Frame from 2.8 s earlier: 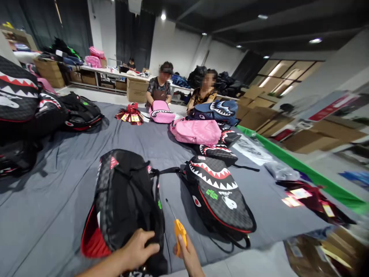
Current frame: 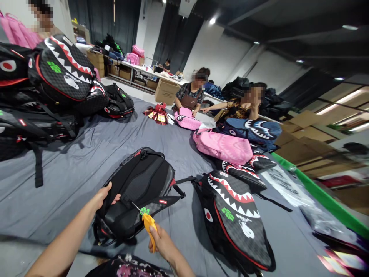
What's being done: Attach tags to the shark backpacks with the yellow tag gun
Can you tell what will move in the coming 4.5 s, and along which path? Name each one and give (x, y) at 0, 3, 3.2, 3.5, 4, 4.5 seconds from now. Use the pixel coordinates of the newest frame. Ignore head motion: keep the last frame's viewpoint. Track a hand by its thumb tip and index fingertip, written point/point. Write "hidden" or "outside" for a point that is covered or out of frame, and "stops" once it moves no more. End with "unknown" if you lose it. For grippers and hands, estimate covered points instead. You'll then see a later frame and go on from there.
black checkered shark backpack: (136, 195) hidden (137, 202) (140, 196) (139, 199) (143, 199)
yellow tag gun: (149, 224) (140, 190) (146, 190) (151, 215) (177, 207) (186, 205)
right hand: (149, 224)/(146, 230) (142, 185)/(145, 188) (146, 190)/(149, 193) (157, 206)/(160, 211) (180, 198)/(182, 201) (187, 208)/(188, 214)

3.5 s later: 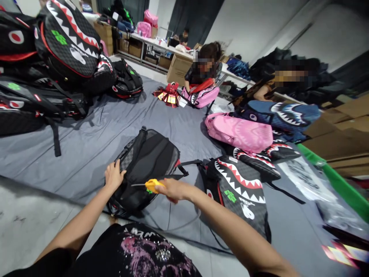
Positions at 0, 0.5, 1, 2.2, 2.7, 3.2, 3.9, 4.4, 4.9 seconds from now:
black checkered shark backpack: (144, 171) (143, 173) (147, 174) (146, 176) (145, 179) (146, 179) (145, 173) stops
yellow tag gun: (153, 185) (178, 182) (187, 181) (195, 209) (172, 236) (154, 226) (157, 216) (163, 213) (162, 207)
left hand: (124, 170)/(119, 160) (150, 194)/(148, 188) (141, 187)/(144, 195) (157, 204)/(155, 191) (113, 179)/(116, 180) (124, 175)/(131, 182) (126, 171)/(138, 180) (132, 179)/(135, 182) (130, 176)/(136, 180)
right hand: (158, 178)/(162, 184) (182, 174)/(184, 178) (188, 183)/(189, 189) (194, 211)/(194, 217) (172, 242)/(170, 247) (152, 228)/(150, 228) (155, 220)/(157, 221) (161, 216)/(163, 212) (160, 206)/(163, 203)

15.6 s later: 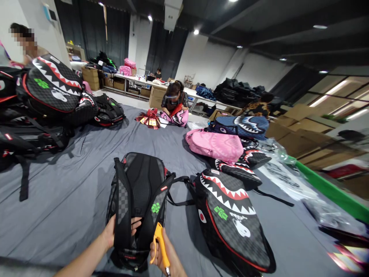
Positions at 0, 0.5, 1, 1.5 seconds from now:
yellow tag gun: (159, 240) (158, 240) (160, 242) (162, 254)
right hand: (162, 227)/(152, 241) (162, 228)/(152, 242) (164, 232)/(152, 250) (164, 255)/(156, 264)

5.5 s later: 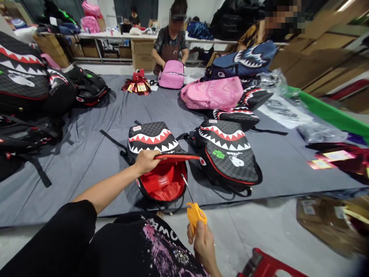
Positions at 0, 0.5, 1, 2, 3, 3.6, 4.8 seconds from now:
black checkered shark backpack: (157, 163) (175, 169) (168, 168) (159, 164) (159, 157) (159, 161) (161, 157)
yellow tag gun: (196, 216) (186, 202) (178, 192) (177, 188) (169, 178) (162, 181) (164, 180)
left hand: (160, 157)/(160, 158) (193, 188)/(189, 184) (163, 146)/(159, 152) (154, 152)/(149, 161) (156, 139)/(150, 146) (163, 152)/(165, 146) (183, 158)/(177, 159)

